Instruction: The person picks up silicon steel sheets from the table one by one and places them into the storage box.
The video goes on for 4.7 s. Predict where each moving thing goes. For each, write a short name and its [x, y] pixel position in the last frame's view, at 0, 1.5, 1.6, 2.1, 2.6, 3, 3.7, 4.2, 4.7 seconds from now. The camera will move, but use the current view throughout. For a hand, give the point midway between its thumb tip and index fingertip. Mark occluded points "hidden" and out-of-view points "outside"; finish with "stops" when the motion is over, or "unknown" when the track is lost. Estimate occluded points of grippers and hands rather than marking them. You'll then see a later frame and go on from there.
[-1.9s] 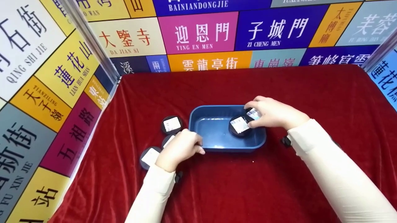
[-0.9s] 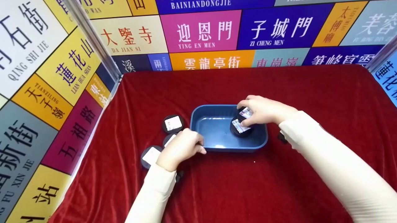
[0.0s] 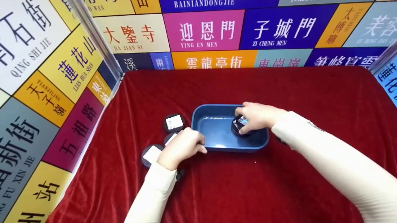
right hand: [242, 122] [236, 121] [236, 120] [238, 119] [243, 120] [251, 121] [263, 126] [267, 128] [271, 130]

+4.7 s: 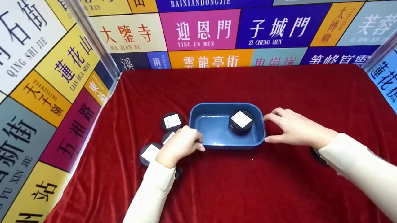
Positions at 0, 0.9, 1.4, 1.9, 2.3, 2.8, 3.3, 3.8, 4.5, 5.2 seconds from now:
right hand: [268, 127] [276, 129] [280, 131] [285, 132] [289, 134] [296, 137] [303, 141] [309, 144] [313, 145] [314, 145]

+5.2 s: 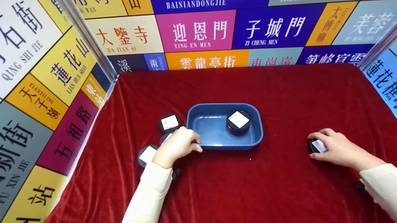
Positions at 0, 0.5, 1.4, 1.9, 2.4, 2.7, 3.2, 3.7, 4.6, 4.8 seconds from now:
black round steel sheet with white label: [318, 146] [317, 147] [318, 147] [319, 145] [319, 143] [319, 142] [315, 140] [312, 138] [302, 134] [301, 134]
right hand: [312, 144] [311, 144] [312, 144] [313, 142] [314, 140] [313, 139] [310, 137] [306, 135] [297, 132] [296, 131]

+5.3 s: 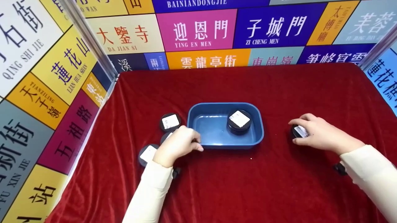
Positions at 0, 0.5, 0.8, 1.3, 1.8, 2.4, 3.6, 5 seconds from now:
black round steel sheet with white label: [300, 131] [296, 130] [294, 129] [291, 127] [288, 125] [284, 123] [276, 118] [262, 118]
right hand: [294, 129] [291, 128] [289, 127] [286, 125] [283, 123] [278, 120] [271, 116] [258, 116]

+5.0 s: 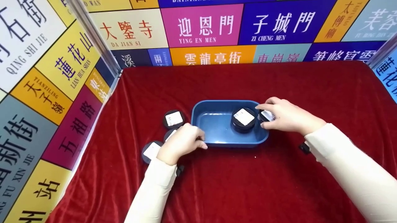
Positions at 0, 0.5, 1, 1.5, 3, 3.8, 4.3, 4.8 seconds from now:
black round steel sheet with white label: [267, 116] [264, 116] [260, 115] [256, 115] [243, 115] stops
right hand: [263, 114] [260, 114] [256, 113] [253, 113] [240, 112] [237, 112] stops

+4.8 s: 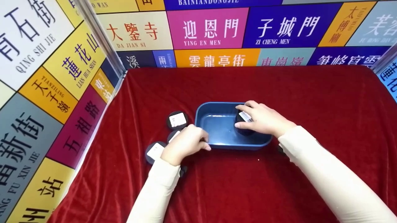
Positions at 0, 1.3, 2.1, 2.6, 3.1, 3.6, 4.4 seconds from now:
left hand: [213, 144] [213, 144] [213, 145] [214, 145] [215, 145] [215, 145] [199, 134]
right hand: [240, 114] [259, 126] [263, 142] stops

